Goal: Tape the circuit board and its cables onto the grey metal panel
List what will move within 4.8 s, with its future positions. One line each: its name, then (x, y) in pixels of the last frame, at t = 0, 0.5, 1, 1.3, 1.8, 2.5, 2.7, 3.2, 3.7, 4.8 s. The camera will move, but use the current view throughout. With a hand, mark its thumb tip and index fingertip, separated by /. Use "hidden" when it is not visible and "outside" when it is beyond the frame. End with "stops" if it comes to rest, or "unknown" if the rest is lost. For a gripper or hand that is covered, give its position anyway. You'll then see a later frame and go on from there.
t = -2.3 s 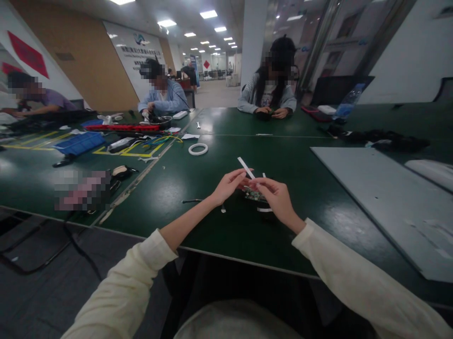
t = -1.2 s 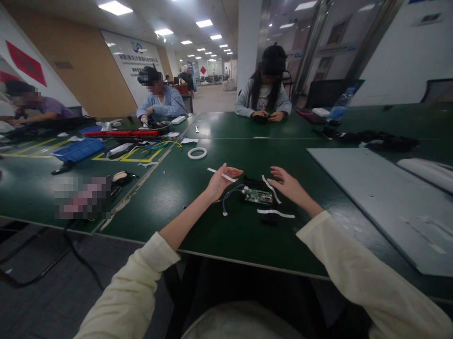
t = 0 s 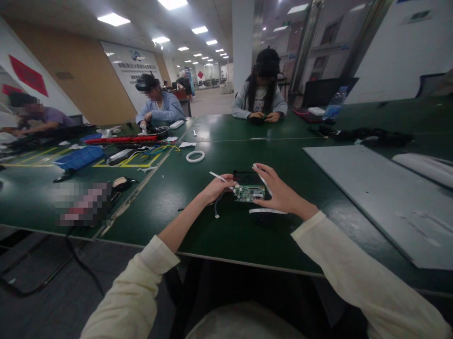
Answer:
grey metal panel: (382, 199) (385, 200) (378, 199) (352, 196) (306, 200) (265, 202) (265, 202) (261, 201) stops
circuit board on black bracket with cables: (250, 193) (250, 193) (249, 194) (249, 195) (241, 182) (249, 188) (251, 190) (253, 192) (254, 191) (252, 186)
white tape strip: (220, 177) (220, 178) (219, 177) (219, 177) (209, 170) (217, 175) (219, 176) (221, 177) (240, 194) (249, 171)
left hand: (238, 184)/(239, 179) (237, 183)/(236, 180) (236, 183)/(235, 180) (236, 183)/(236, 178) (227, 172)/(227, 166) (237, 180)/(237, 176) (239, 181)/(238, 177) (236, 183)/(235, 171) (251, 202)/(260, 186) (259, 174)/(263, 165)
right hand: (256, 201)/(254, 168) (318, 173)/(322, 170) (300, 177)/(304, 170) (284, 180)/(283, 172) (256, 212)/(246, 206) (250, 260)/(230, 242) (250, 261)/(229, 243) (249, 258)/(229, 241) (251, 257)/(229, 241) (274, 185)/(267, 181)

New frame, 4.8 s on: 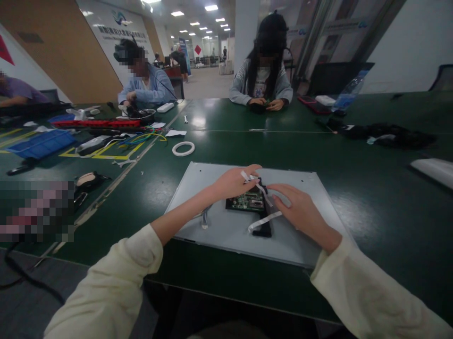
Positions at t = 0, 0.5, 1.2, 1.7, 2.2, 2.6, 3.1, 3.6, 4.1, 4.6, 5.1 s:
white tape strip: (246, 176) (241, 181) (243, 183) (243, 182) (243, 182) (242, 183) (257, 194) (247, 229) (245, 225) (246, 225) (248, 227)
white tape strip: (265, 220) (265, 220) (265, 220) (257, 219) (260, 219) (270, 212) (271, 212) (273, 218) (270, 222) (269, 223) (267, 223)
left hand: (258, 181)/(264, 169) (250, 181)/(258, 169) (249, 183)/(257, 177) (250, 183)/(256, 179) (250, 183)/(256, 180) (249, 182)/(256, 179) (272, 200)/(275, 200) (261, 223)/(270, 212) (259, 220)/(268, 214) (258, 223)/(262, 217) (258, 222)/(262, 220)
right hand: (276, 196)/(267, 189) (274, 203)/(263, 190) (273, 209)/(264, 204) (274, 218)/(268, 217) (270, 212)/(269, 214) (270, 211)/(272, 216) (273, 210)/(275, 219) (269, 214)/(270, 222) (271, 219)/(275, 227) (272, 220)/(273, 227) (275, 222)/(272, 224)

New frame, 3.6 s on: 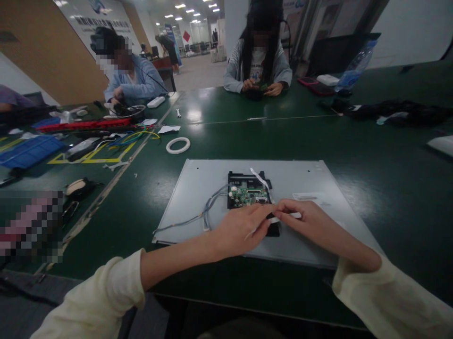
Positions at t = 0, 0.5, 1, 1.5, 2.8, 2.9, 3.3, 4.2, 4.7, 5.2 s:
white tape strip: (252, 232) (249, 226) (251, 226) (253, 228) (253, 226) (253, 224) (224, 190) (214, 180) (213, 179) (203, 173)
white tape strip: (280, 218) (277, 222) (275, 222) (273, 222) (272, 223) (272, 223) (250, 235) stops
left hand: (267, 224)/(277, 211) (264, 220)/(275, 212) (264, 223)/(268, 215) (263, 222)/(268, 219) (252, 225)/(253, 222) (251, 225)/(253, 222) (255, 205)/(256, 199) (223, 167)/(240, 164) (222, 168)/(233, 182) (212, 161)/(223, 176)
right hand: (276, 213)/(277, 221) (278, 218)/(282, 225) (278, 218)/(280, 225) (282, 221)/(279, 222) (291, 217)/(288, 214) (292, 215)/(287, 211) (281, 203)/(273, 194) (238, 194)/(232, 193) (237, 199)/(230, 199) (235, 198)/(230, 195)

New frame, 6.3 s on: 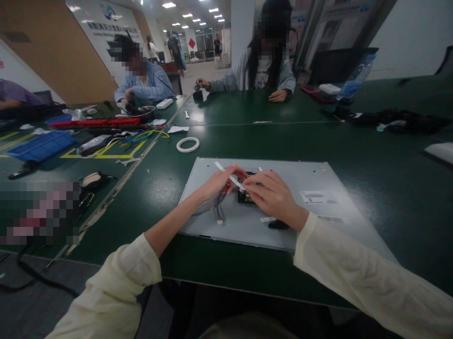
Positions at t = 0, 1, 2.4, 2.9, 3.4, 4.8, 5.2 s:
white tape strip: (229, 176) (233, 184) (229, 187) (230, 187) (230, 189) (230, 192) (230, 194)
left hand: (238, 165)/(248, 178) (231, 177)/(232, 175) (232, 181)/(233, 179) (229, 179)/(232, 180) (229, 180)/(233, 181) (227, 175)/(227, 173) (228, 176)/(228, 174)
right hand: (249, 192)/(242, 191) (246, 196)/(240, 194) (236, 204)/(230, 204) (235, 206)/(228, 206) (233, 211)/(226, 208) unknown

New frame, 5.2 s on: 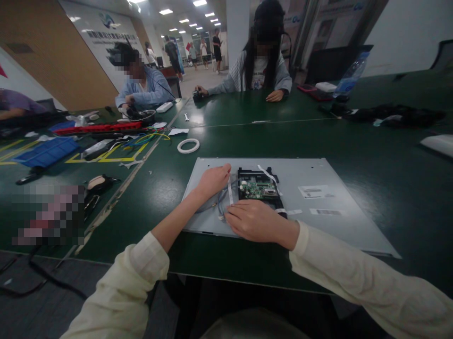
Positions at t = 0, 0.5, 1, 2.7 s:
grey metal panel: (267, 197) (267, 197) (274, 194) (381, 158)
white tape strip: (230, 190) (232, 184) (232, 184) (337, 147)
left hand: (228, 174)/(228, 172) (223, 172)/(223, 169) (217, 168)/(218, 165) (219, 172)/(221, 170)
right hand: (229, 223)/(229, 221) (229, 246)/(214, 229) (230, 227)/(218, 216) (328, 149)/(338, 147)

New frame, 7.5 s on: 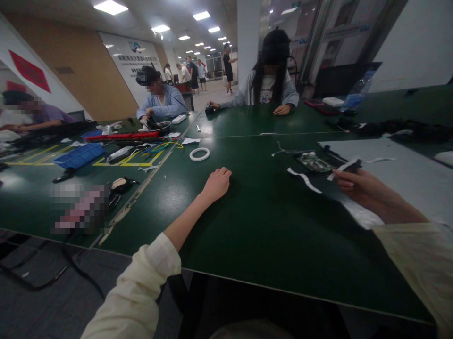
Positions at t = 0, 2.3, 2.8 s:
circuit board on black bracket with cables: (316, 164) (250, 189) (250, 189)
white tape strip: (343, 169) (374, 165) (388, 158)
right hand: (331, 174)/(338, 174) (409, 160)/(397, 159) (406, 153)/(382, 144)

